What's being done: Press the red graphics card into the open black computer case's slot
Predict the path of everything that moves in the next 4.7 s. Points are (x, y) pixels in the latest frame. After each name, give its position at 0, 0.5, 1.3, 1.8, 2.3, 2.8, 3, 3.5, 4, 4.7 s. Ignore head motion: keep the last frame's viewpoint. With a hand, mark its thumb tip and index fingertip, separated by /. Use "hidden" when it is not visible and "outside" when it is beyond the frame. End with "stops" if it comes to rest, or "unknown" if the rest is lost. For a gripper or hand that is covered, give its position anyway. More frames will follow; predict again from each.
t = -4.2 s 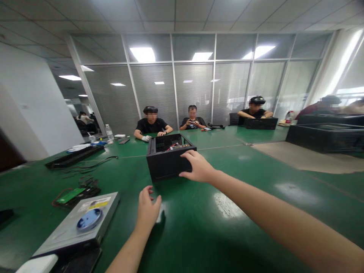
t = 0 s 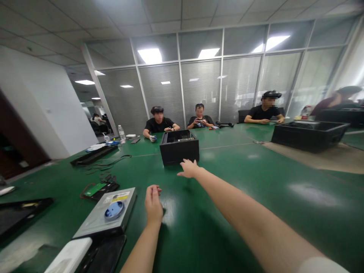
open black computer case: (180, 147) (175, 129) stops
left hand: (155, 187)/(159, 187) (161, 185)/(163, 187) (176, 190)/(178, 195) (177, 192)/(175, 192) (177, 193)/(172, 188) (176, 193)/(174, 193) (177, 193)/(175, 194) (176, 193)/(173, 192) (176, 193)/(171, 190) (176, 194)/(171, 188)
right hand: (177, 172)/(180, 164) (202, 190)/(204, 189) (227, 200)/(225, 178) (229, 200)/(227, 176) (230, 201)/(226, 178) (230, 200)/(227, 179) (231, 200)/(227, 180) (231, 201)/(226, 181) (232, 203)/(226, 184) (231, 203)/(225, 184)

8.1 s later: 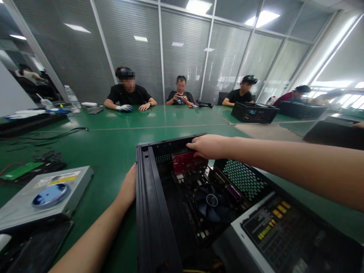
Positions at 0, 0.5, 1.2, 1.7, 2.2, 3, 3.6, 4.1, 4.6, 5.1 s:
open black computer case: hidden hidden (157, 140) (139, 96) stops

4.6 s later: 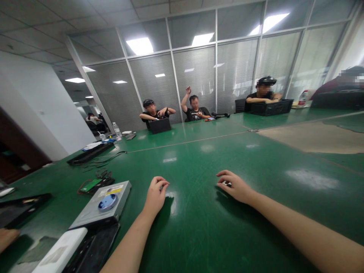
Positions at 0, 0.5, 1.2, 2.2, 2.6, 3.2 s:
open black computer case: (159, 125) (159, 125) (159, 125) (171, 145) (177, 154) (220, 211)
left hand: (167, 184)/(170, 186) (168, 184)/(168, 184) (165, 182)/(164, 179) (163, 180)/(163, 178) (136, 179)/(136, 179) (152, 177)/(150, 175)
right hand: (219, 184)/(220, 187) (222, 185)/(221, 189) (219, 188)/(222, 190) (177, 146)/(177, 138) (187, 155)/(186, 148) (216, 193)/(214, 178)

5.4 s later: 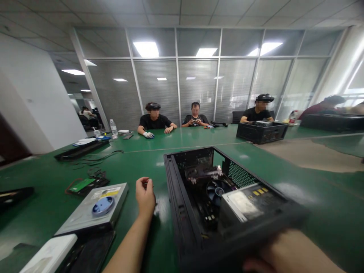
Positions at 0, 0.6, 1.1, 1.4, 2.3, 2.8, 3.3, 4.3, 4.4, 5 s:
open black computer case: (222, 203) (169, 127) stops
left hand: (151, 180)/(149, 179) (156, 180)/(153, 179) (147, 178)/(163, 177) (146, 179)/(162, 178) (169, 188)/(170, 178) (173, 190)/(175, 180) (172, 190)/(174, 183) (164, 192)/(162, 191) (164, 192)/(162, 192) (164, 195)/(162, 195)
right hand: (234, 240)/(242, 240) (174, 178)/(175, 173) (214, 186)/(211, 183) (224, 181)/(221, 178) (222, 186)/(219, 180) (221, 187)/(219, 179) (223, 188)/(219, 178) (222, 189)/(218, 179) (223, 189)/(218, 180) (222, 191)/(217, 183)

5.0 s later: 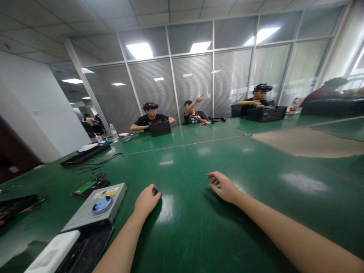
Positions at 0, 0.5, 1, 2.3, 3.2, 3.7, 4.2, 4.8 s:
open black computer case: (160, 128) (160, 128) (161, 146) (234, 224) (234, 224) (234, 224) (219, 213) (164, 138)
red graphics card: hidden hidden hidden (192, 187) (203, 173) (204, 170) (204, 170) hidden
left hand: (159, 192)/(157, 192) (152, 185)/(149, 185) (156, 187)/(155, 184) (149, 180)/(145, 178) (152, 181)/(147, 177) (152, 181)/(148, 177) (148, 182)/(145, 179) (148, 182)/(146, 178)
right hand: (213, 185)/(207, 178) (211, 184)/(207, 176) (169, 152)/(171, 142) (215, 204)/(214, 192) (206, 167)/(206, 166) unknown

